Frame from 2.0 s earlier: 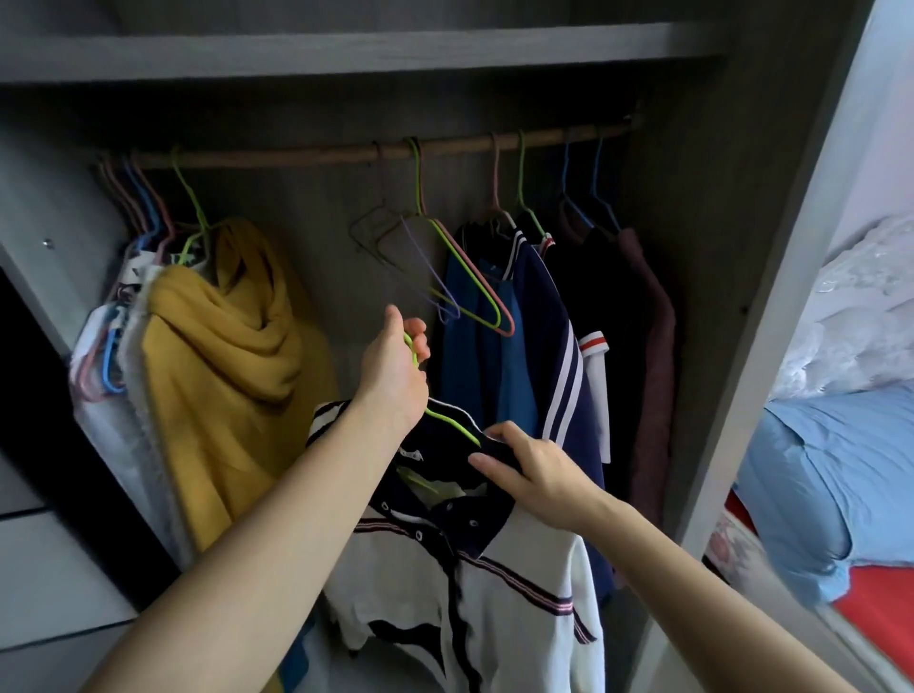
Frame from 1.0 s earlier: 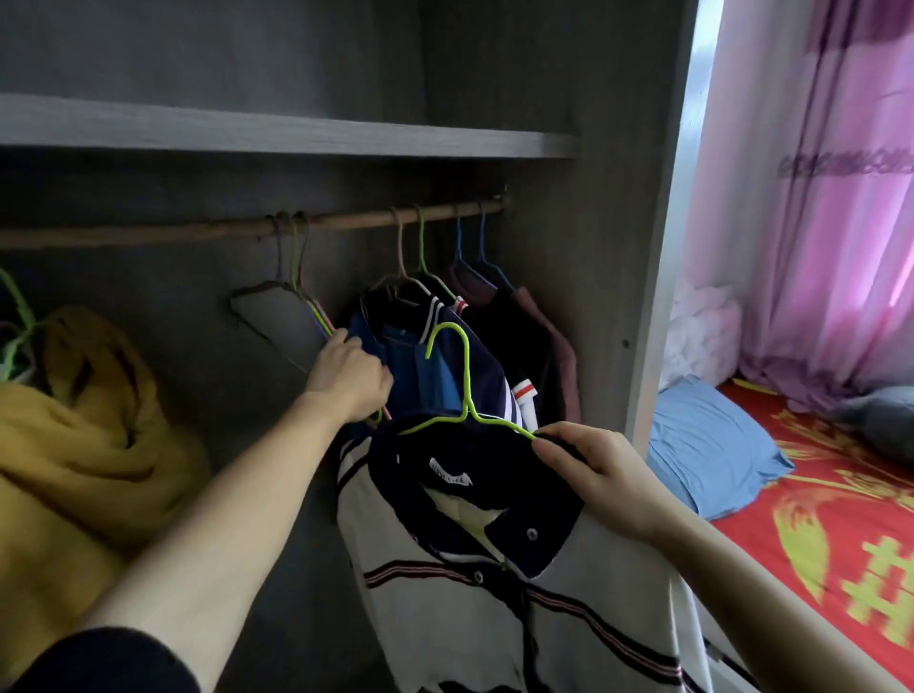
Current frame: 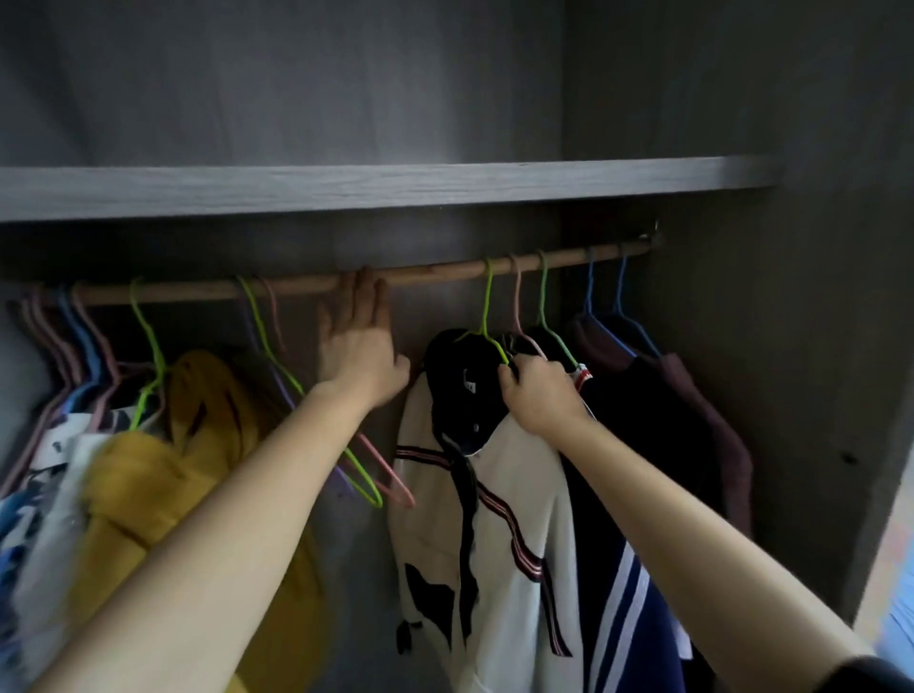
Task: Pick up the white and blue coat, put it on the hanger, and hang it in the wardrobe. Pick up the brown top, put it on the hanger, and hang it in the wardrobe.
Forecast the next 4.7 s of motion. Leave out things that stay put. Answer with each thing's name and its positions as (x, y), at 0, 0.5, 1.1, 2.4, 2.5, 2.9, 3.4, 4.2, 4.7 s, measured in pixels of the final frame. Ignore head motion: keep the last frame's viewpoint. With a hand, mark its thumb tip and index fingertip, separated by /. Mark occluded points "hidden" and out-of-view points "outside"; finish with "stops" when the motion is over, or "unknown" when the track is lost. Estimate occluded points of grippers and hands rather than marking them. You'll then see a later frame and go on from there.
white and navy coat: (478, 500) (495, 517) stops
left hand: (402, 351)/(376, 276) (426, 377)/(407, 336) outside unknown
right hand: (505, 362)/(513, 382) (551, 420)/(574, 379) outside unknown

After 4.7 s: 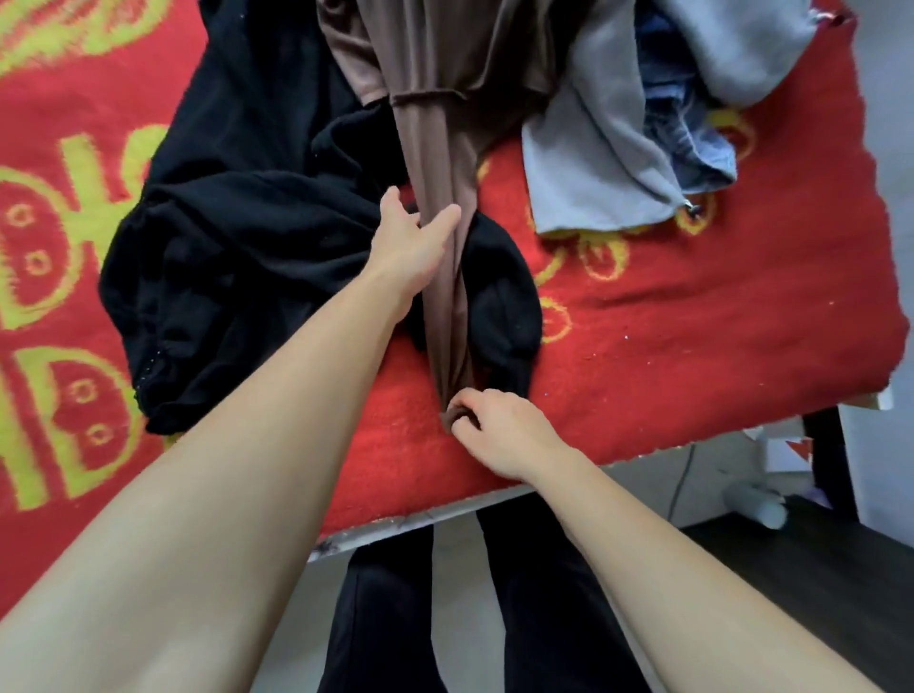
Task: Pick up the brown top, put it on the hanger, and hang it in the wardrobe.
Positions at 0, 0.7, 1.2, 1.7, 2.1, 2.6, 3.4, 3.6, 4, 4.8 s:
brown long-sleeved top: (450, 86) (337, 173) (346, 193) (312, 194) outside hidden hidden hidden hidden hidden
left hand: (452, 208)/(395, 193) (172, 375)/(186, 391) (411, 312)/(373, 254) (282, 348)/(262, 408) outside unknown
right hand: (457, 419)/(449, 411) (448, 186)/(483, 188) (447, 282)/(449, 261) (421, 315)/(426, 304) (279, 474)/(321, 440) unknown

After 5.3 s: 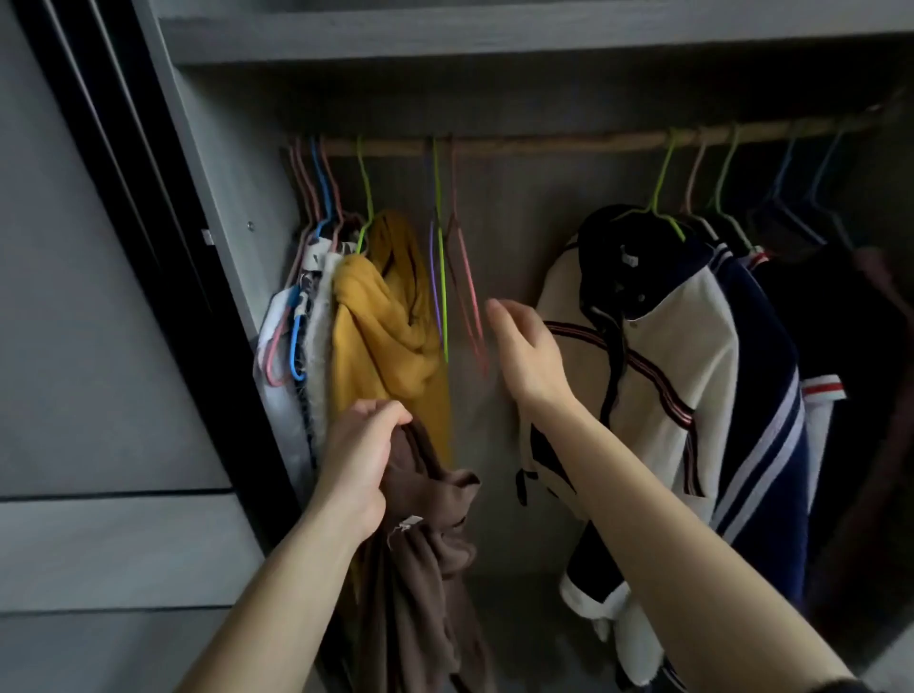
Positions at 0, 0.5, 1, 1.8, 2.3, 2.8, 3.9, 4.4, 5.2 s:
brown long-sleeved top: (417, 572) (406, 544) (471, 600) (488, 602) (491, 585) (503, 643) (485, 612) (525, 607) (539, 543)
pink hanger: (466, 286) (500, 251) (643, 479) (639, 614) (609, 596) (636, 604) (625, 574) (583, 541) (666, 525)
left hand: (405, 414)/(399, 411) (413, 424)/(404, 405) (474, 440)/(468, 433) (464, 445)/(455, 432) (482, 427)/(475, 416) (484, 431)/(476, 425) (479, 426)/(473, 428) (541, 409)/(542, 413) (532, 420)/(543, 423)
right hand: (493, 302)/(491, 305) (527, 306)/(508, 328) (647, 488)/(654, 535) (708, 644)/(703, 674) (661, 587)/(655, 617) (691, 591)/(666, 592) (688, 577)/(665, 580) (610, 508)/(589, 526) (724, 486)/(694, 503)

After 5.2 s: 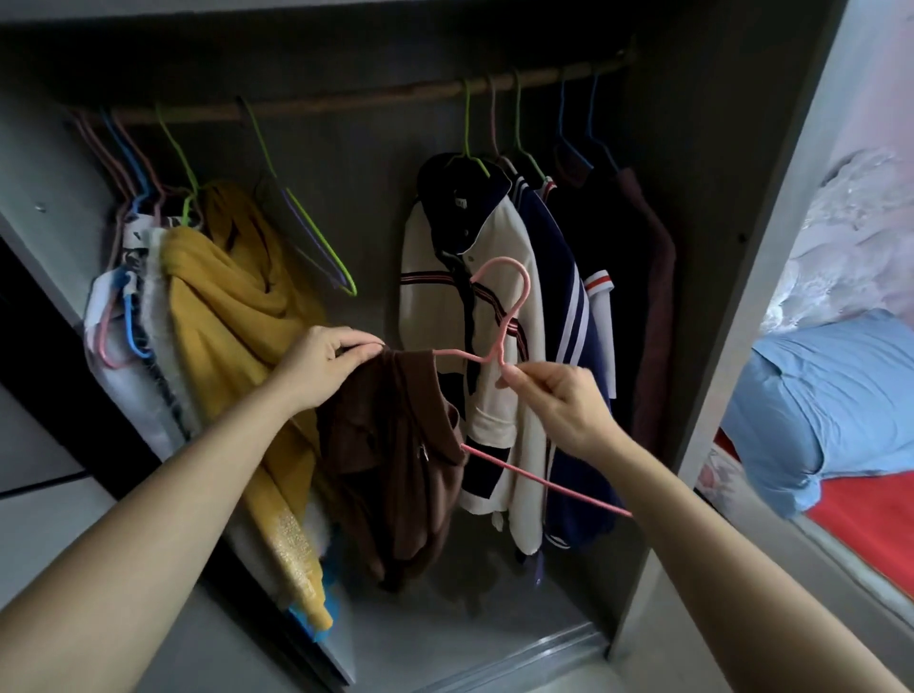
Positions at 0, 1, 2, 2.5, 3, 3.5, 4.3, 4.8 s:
brown long-sleeved top: (397, 450) (485, 393) (404, 406) (450, 416) (456, 422) (451, 401) (465, 431) (478, 430)
pink hanger: (486, 407) (606, 369) (541, 353) (530, 360) (527, 312) (535, 315) (455, 289) (457, 293)
left hand: (376, 351)/(386, 352) (417, 311)/(415, 314) (402, 266)/(405, 261) (454, 289)/(462, 303) (464, 240)/(448, 261) (493, 245)/(457, 268) (419, 261)/(387, 297) (430, 265)/(401, 302)
right hand: (510, 364)/(498, 383) (636, 336)/(612, 361) (571, 320)/(551, 349) (549, 307)/(533, 333) (571, 338)/(593, 303) (513, 386)/(511, 372) (627, 396)/(627, 389) (623, 402)/(618, 395)

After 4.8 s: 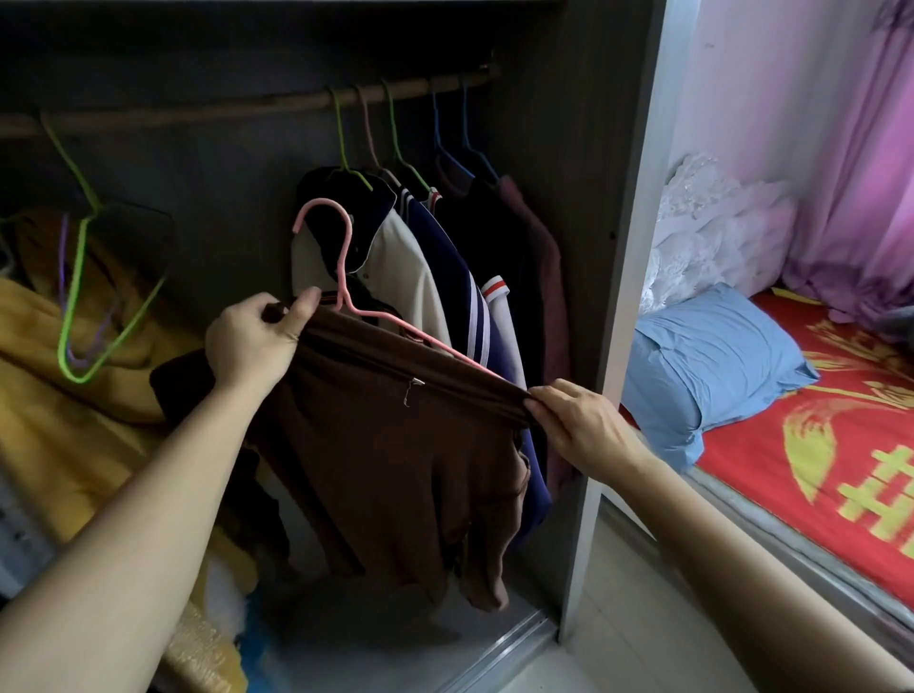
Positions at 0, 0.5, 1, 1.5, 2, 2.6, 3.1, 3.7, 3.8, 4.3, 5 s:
brown long-sleeved top: (393, 457) (395, 469) (429, 490) (463, 481) (458, 462) (452, 447) (454, 444) (442, 450) (447, 450) (442, 460) (404, 437)
pink hanger: (350, 314) (321, 298) (377, 325) (408, 327) (408, 318) (389, 304) (394, 298) (404, 314) (403, 313) (432, 291) (352, 262)
left hand: (314, 287)/(288, 331) (335, 300)/(321, 324) (405, 315)/(370, 347) (426, 334)/(390, 356) (391, 362)/(397, 356) (393, 342)/(394, 336) (396, 332)/(397, 329) (385, 337)/(385, 326) (386, 337)/(387, 326) (300, 346)/(295, 339) (320, 292)/(325, 279)
right hand: (532, 401)/(527, 395) (532, 403)/(539, 375) (493, 403)/(486, 393) (473, 356)/(469, 355) (505, 441)/(493, 444) (501, 373)/(493, 357) (503, 355)/(494, 342) (505, 327)/(496, 305) (480, 313)/(469, 311) (487, 292)/(483, 307) (412, 267)/(410, 279)

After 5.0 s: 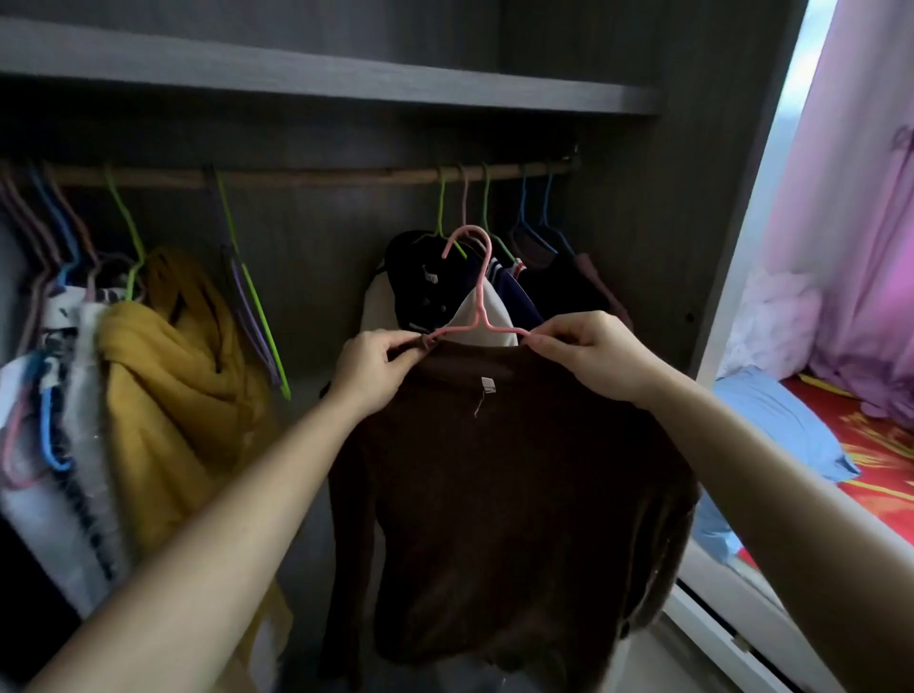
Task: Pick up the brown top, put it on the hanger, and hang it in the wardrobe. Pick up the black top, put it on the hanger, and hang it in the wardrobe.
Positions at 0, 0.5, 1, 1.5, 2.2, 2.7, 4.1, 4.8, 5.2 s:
brown long-sleeved top: (500, 500) (457, 395) (427, 384) (436, 387) hidden hidden hidden hidden hidden
pink hanger: (480, 326) (426, 215) (403, 230) (396, 229) hidden hidden hidden hidden hidden
left hand: (425, 347)/(430, 335) (346, 250)/(327, 172) (342, 258)/(325, 201) (418, 291)/(403, 257) outside outside outside outside outside
right hand: (531, 335)/(524, 345) (453, 223)/(460, 243) (416, 239)/(420, 254) (535, 301)/(527, 304) outside outside outside outside outside

